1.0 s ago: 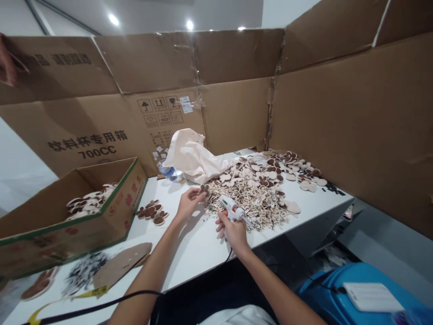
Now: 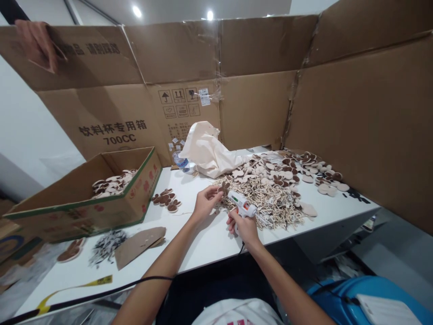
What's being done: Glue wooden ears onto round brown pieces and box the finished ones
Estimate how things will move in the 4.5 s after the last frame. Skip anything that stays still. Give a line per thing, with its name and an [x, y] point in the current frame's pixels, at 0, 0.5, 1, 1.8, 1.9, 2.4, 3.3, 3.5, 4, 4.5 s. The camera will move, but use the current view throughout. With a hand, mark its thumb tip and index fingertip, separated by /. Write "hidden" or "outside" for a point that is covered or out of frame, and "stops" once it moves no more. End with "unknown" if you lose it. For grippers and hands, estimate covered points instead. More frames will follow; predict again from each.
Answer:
white hot glue gun: [242, 203] [242, 203] [241, 203] [241, 203] [242, 203] [251, 201] stops
left hand: [224, 193]/[222, 189] [225, 194]/[223, 189] [226, 193]/[223, 190] [224, 192]/[221, 189] [222, 191]/[219, 188] [227, 193]/[221, 193] [237, 203]/[228, 195] [235, 200]/[225, 195] stops
right hand: [230, 213]/[231, 220] [230, 213]/[231, 219] [230, 213]/[232, 219] [231, 211]/[231, 217] [231, 211]/[232, 216] [238, 201]/[236, 207] [235, 202]/[235, 208] stops

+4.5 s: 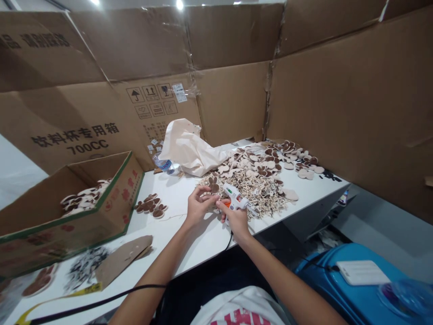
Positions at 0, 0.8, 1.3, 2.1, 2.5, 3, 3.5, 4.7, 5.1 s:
brown bunny-shaped piece: [214, 185] [222, 192] [224, 192] [221, 193] [221, 193] [219, 195] stops
left hand: [219, 197]/[209, 191] [222, 206]/[216, 199] [213, 199]/[211, 192] [215, 198]/[214, 198] [217, 199]/[216, 195] [217, 199]/[214, 197] [217, 197]/[214, 196] [218, 197]/[218, 199] [219, 196]/[219, 198]

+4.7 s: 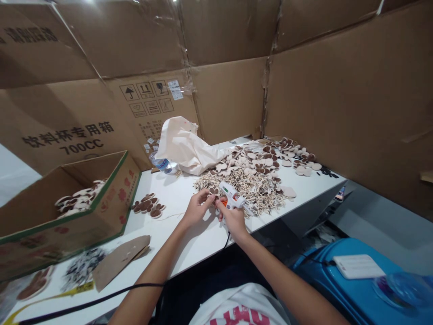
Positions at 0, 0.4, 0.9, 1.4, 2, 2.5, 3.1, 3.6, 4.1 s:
brown bunny-shaped piece: [214, 194] [215, 194] [214, 193] [215, 193] [214, 194] [202, 189] stops
left hand: [215, 196]/[216, 198] [216, 194]/[216, 197] [216, 195]/[218, 196] [218, 196]/[218, 195] [215, 193]/[216, 196] [205, 188]/[205, 190] stops

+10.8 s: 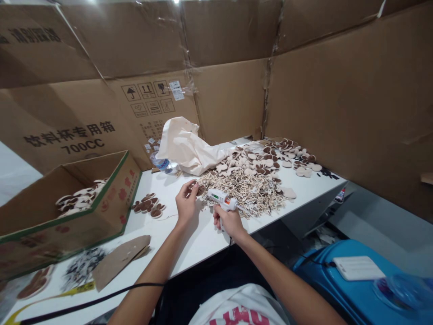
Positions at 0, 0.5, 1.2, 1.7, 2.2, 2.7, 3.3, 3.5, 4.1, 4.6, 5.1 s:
white hot glue gun: [222, 200] [222, 199] [230, 195] [227, 195] [229, 196] [231, 195] [230, 194] [229, 194] [234, 195] stops
brown bunny-shaped piece: [197, 190] [197, 190] [213, 198] [213, 202] [214, 201] [216, 201] [217, 200] [218, 200] [219, 199] stops
left hand: [198, 184]/[196, 181] [199, 184]/[196, 181] [214, 194]/[214, 191] [215, 197]/[217, 194] [214, 197]/[210, 197] [214, 197]/[211, 196] [215, 197]/[214, 198] [215, 198]/[215, 199] [210, 192]/[203, 196] [208, 191]/[204, 196] [203, 192]/[199, 196]
right hand: [213, 205]/[215, 217] [214, 203]/[212, 212] [222, 195]/[219, 204] [215, 199]/[218, 207] [216, 199]/[219, 206] [216, 199]/[220, 204] [215, 201]/[218, 205] [215, 201]/[218, 206] [219, 199]/[223, 204] stops

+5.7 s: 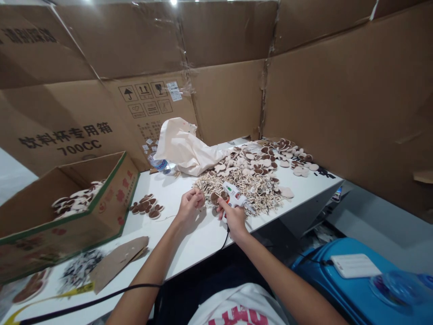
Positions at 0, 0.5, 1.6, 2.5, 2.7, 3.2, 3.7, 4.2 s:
left hand: [204, 196]/[197, 200] [203, 192]/[197, 198] [202, 187]/[197, 194] [196, 188]/[192, 190] [202, 201]/[201, 200] [200, 207]/[201, 205] [203, 197]/[201, 197] [207, 195]/[207, 194]

